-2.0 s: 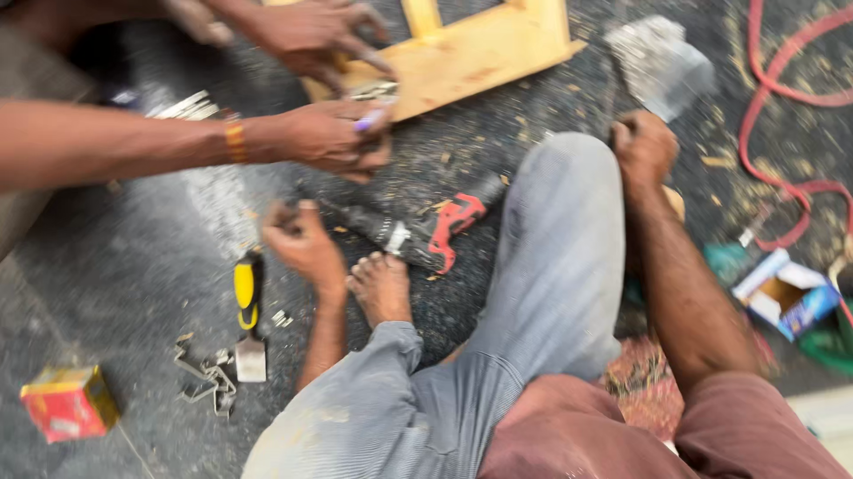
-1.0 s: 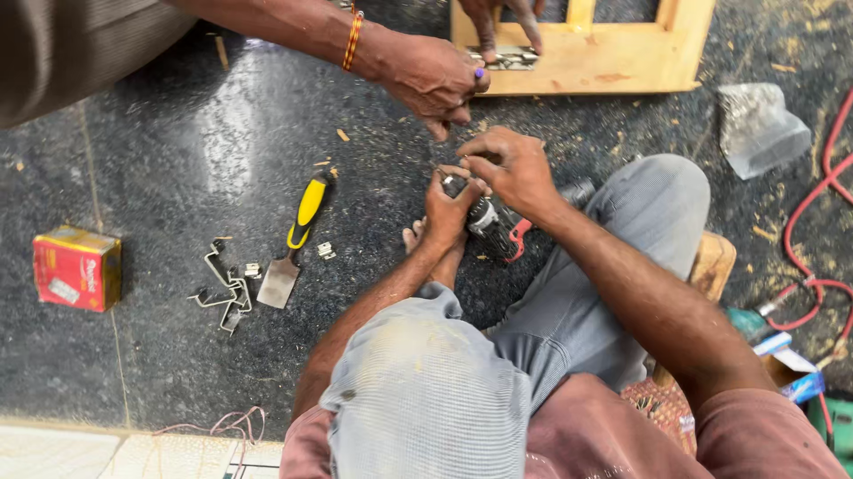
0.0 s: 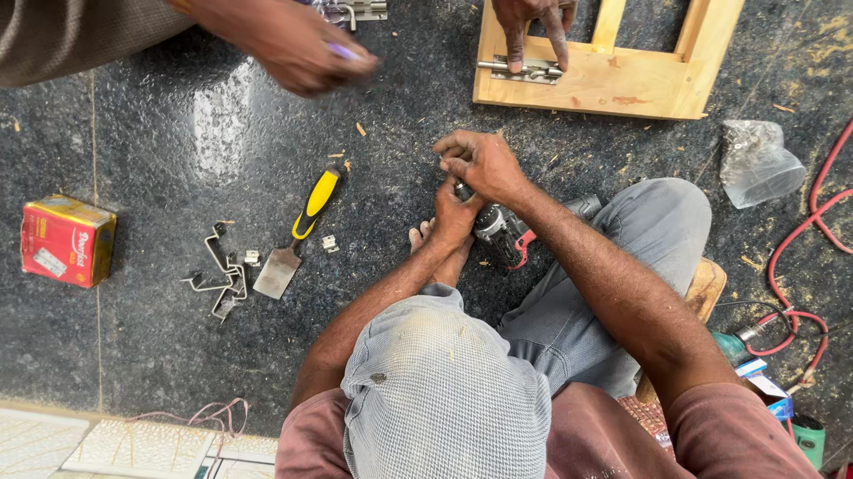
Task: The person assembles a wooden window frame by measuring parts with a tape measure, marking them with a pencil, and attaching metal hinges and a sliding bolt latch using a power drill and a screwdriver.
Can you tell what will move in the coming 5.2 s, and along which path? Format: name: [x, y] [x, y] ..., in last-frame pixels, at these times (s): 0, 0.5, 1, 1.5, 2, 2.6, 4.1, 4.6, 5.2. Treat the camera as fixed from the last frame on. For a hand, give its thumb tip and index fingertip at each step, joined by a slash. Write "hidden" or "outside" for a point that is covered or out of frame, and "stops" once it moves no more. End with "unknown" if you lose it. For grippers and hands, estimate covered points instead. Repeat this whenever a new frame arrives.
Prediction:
black and red cordless drill: [504, 230] [515, 219] [644, 203] [640, 182] [641, 178] [708, 122] [596, 116] [534, 229] [536, 232]
small metal screw: hidden [446, 111] [561, 83] [553, 87] [550, 86] [543, 79] hidden hidden hidden
left hand: [488, 191]/[478, 176] [497, 138]/[489, 140] [535, 115]/[545, 107] [557, 115]/[564, 107] [557, 114]/[558, 106] [743, 64]/[731, 42] [561, 93]/[539, 43] [520, 159]/[519, 155] [538, 177]/[529, 168]
right hand: [445, 164]/[440, 150] [537, 226]/[528, 178] [619, 234]/[667, 165] [610, 212]/[649, 145] [609, 205]/[642, 138] [687, 118]/[689, 100] [632, 143]/[613, 73] [668, 222]/[674, 209] [701, 202]/[710, 202]

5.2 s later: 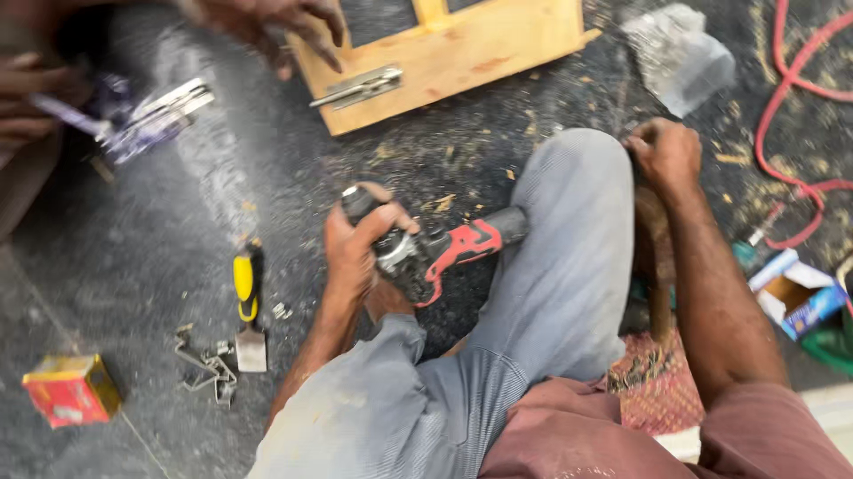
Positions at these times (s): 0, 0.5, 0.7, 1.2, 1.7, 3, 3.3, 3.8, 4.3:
black and red cordless drill: [416, 258] [428, 245] [423, 236] [420, 226] [396, 249] [460, 173] [425, 158] [446, 115] [424, 124]
small metal screw: hidden hidden [396, 184] [398, 189] [303, 127] [352, 120] hidden hidden hidden
left hand: [390, 208]/[384, 198] [431, 217]/[419, 200] [438, 223]/[418, 194] [437, 223]/[417, 194] [366, 177]/[375, 177] [375, 132]/[408, 116] [354, 186]/[321, 129] [410, 127]/[389, 102] [407, 115]/[392, 101]
right hand: [626, 140]/[637, 136] [511, 131]/[508, 115] [395, 158]/[391, 140] [405, 170]/[402, 150] [446, 265]/[405, 199] [449, 226]/[446, 139] [477, 190]/[466, 114] [518, 111]/[521, 95] [472, 118]/[479, 104]

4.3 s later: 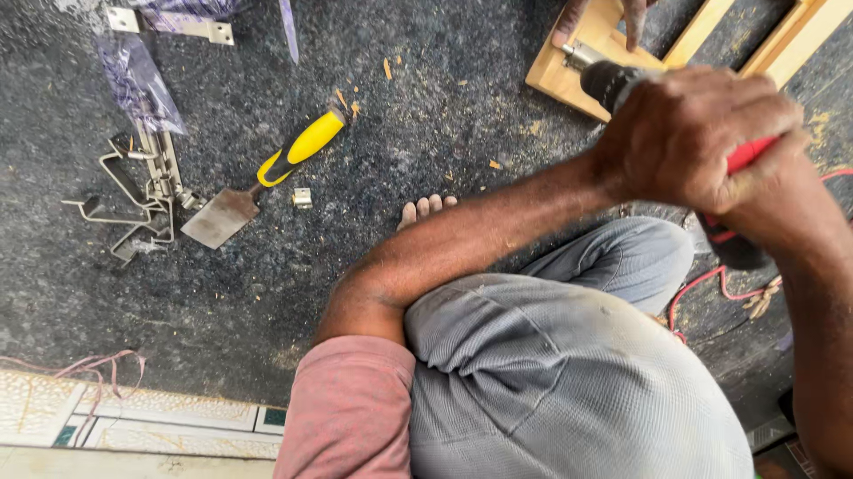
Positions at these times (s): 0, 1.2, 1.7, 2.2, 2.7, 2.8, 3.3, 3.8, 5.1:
black and red cordless drill: [693, 140] [562, 200] [488, 209] [450, 220] [466, 225] [466, 226] [477, 233] [494, 238] [524, 247]
left hand: [799, 145]/[788, 121] [553, 121]/[549, 120] [513, 147]/[505, 127] [465, 181]/[460, 148] [481, 194]/[478, 162] [481, 195]/[477, 164] [493, 206]/[489, 177] [511, 220]/[503, 191] [560, 209]/[540, 194]
right hand: [693, 156]/[709, 149] [610, 252]/[637, 227] [620, 222]/[623, 221] [662, 208]/[663, 205] [665, 177]/[674, 173] [670, 181]/[676, 176] [616, 225]/[620, 225] [666, 237]/[668, 231] [565, 276]/[613, 208]

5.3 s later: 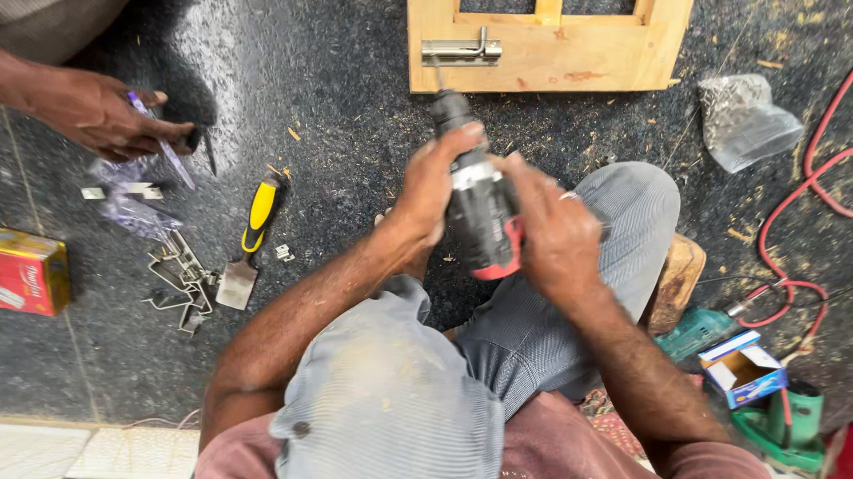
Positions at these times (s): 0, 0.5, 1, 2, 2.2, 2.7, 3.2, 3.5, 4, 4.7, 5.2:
black and red cordless drill: [482, 208] [604, 170] [614, 159] [623, 124] [665, 108] [678, 112] [679, 104] [667, 95] [662, 93] [796, 175] [726, 269]
small metal screw: [436, 64] [502, 73] [499, 81] [490, 80] [488, 80] [499, 82] hidden hidden hidden hidden hidden
left hand: [470, 135]/[480, 143] [528, 115]/[549, 104] [532, 112]/[548, 106] [577, 160]/[534, 81] [720, 124]/[684, 25] [702, 129]/[665, 37] [713, 128]/[677, 31] [698, 133]/[663, 35] [662, 92]/[644, 4] [390, 109]/[390, 98] [385, 214]/[383, 210]
right hand: [512, 227]/[511, 161] [569, 212]/[607, 133] [572, 210]/[594, 131] [592, 181]/[593, 136] [637, 156]/[639, 136] [683, 157]/[681, 140] [670, 152]/[669, 137] [660, 126]/[670, 98] [642, 134]/[646, 120] [731, 224]/[841, 149] [687, 282]/[713, 280]

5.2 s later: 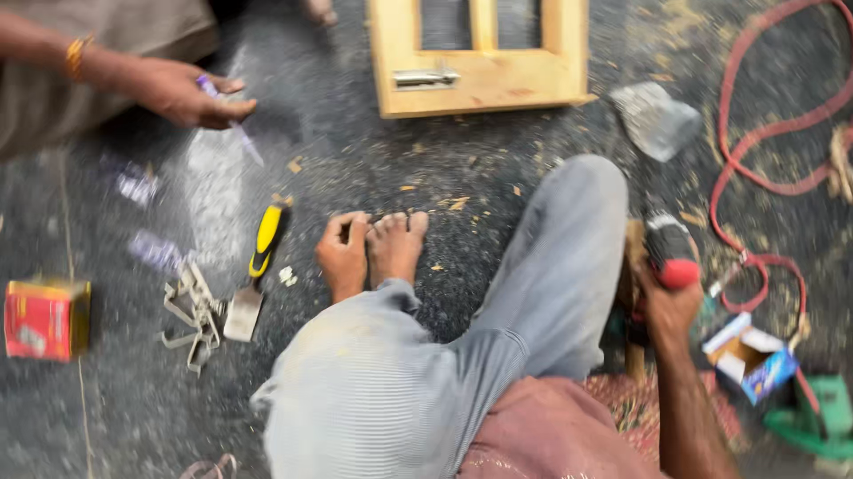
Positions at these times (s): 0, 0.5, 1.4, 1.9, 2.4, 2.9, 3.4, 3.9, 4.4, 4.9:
black and red cordless drill: [672, 253] [634, 230] [654, 210] stops
wooden window frame: [482, 51] [482, 51] [482, 51] [482, 51] [482, 51] [482, 51] [441, 52] [437, 38] [435, 33] [427, 11]
left hand: [360, 221]/[358, 220] [365, 221]/[364, 219] [360, 223]/[359, 223] [357, 223]/[357, 223] [365, 211]/[364, 210] [360, 219]/[357, 216] [213, 261]/[201, 261] [294, 216]/[286, 209] unknown
right hand: [639, 267]/[662, 264] [627, 256]/[664, 212] [585, 183]/[600, 168] [588, 179]/[591, 172] [626, 161]/[629, 150] [531, 112]/[539, 87] [498, 131]/[500, 127] [506, 122]/[518, 101] [513, 114]/[539, 87] [503, 126]/[537, 92]

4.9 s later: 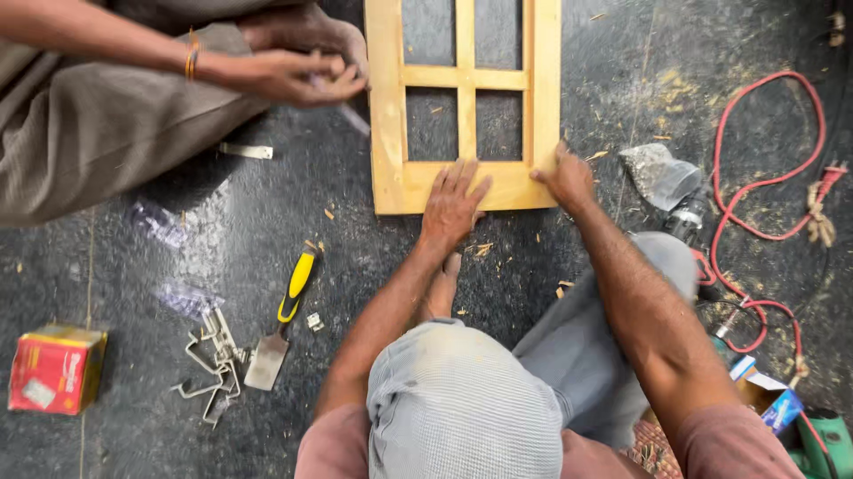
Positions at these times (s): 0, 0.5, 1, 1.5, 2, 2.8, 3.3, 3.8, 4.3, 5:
wooden window frame: [464, 93] [499, 169] [497, 194] stops
blue and white tape measure: hidden [389, 217] [483, 291] [504, 294] [477, 284] [490, 235] [483, 215] [486, 216] [487, 214] [494, 212]
purple pen: [344, 109] [344, 109] [344, 109] [445, 291] [576, 254] [633, 214] [654, 211] [650, 211] [661, 217] [716, 220]
left hand: [480, 209]/[490, 173] [451, 240]/[446, 232] [469, 298]/[464, 283] [509, 318]/[516, 293] [468, 260]/[478, 264] [515, 244]/[508, 224] [495, 211]/[494, 209] stops
right hand: [533, 176]/[560, 144] [552, 231]/[569, 186] [504, 258]/[502, 247] [426, 281]/[425, 276] [512, 255]/[512, 246] [553, 232]/[555, 232] [568, 212]/[566, 211] [566, 210]/[566, 211] [579, 216]/[576, 213] [626, 211]/[623, 204]

